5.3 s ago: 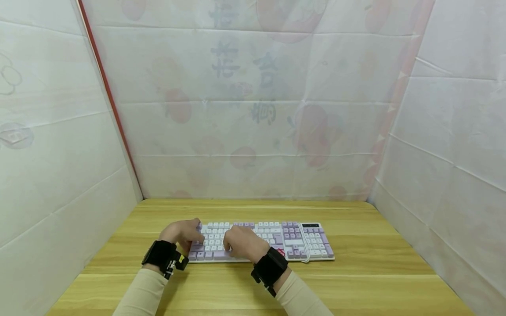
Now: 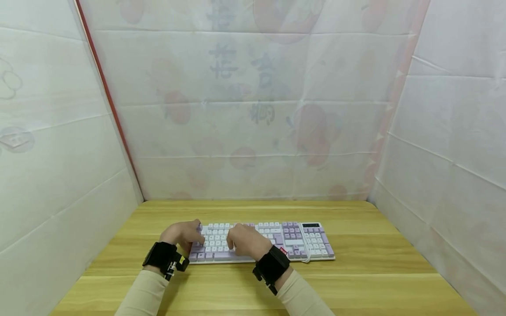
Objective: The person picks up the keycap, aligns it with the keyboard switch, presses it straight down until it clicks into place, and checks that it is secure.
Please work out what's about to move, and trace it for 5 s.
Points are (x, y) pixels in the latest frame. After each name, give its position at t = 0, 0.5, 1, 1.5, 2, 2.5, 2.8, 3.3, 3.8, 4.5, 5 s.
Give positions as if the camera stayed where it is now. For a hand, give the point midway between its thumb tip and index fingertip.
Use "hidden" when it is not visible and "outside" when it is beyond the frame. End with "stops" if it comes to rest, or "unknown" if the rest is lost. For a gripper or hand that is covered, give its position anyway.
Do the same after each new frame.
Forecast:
right hand: (236, 255) (240, 245) (240, 248) (239, 252) (245, 253) (246, 253) (247, 252) (247, 252) (248, 246) (235, 254) (236, 254)

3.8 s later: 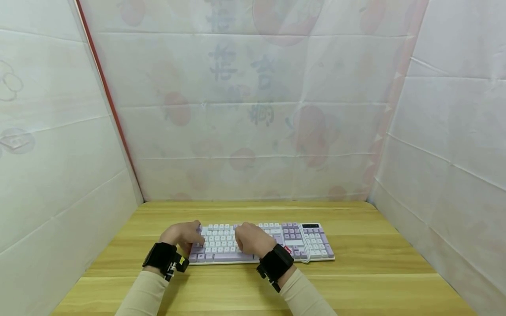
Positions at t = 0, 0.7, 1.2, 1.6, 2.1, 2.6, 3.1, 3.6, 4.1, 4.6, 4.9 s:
right hand: (248, 247) (234, 255) (236, 255) (236, 253) (231, 253) (233, 251) (232, 253) (231, 253) (236, 247) stops

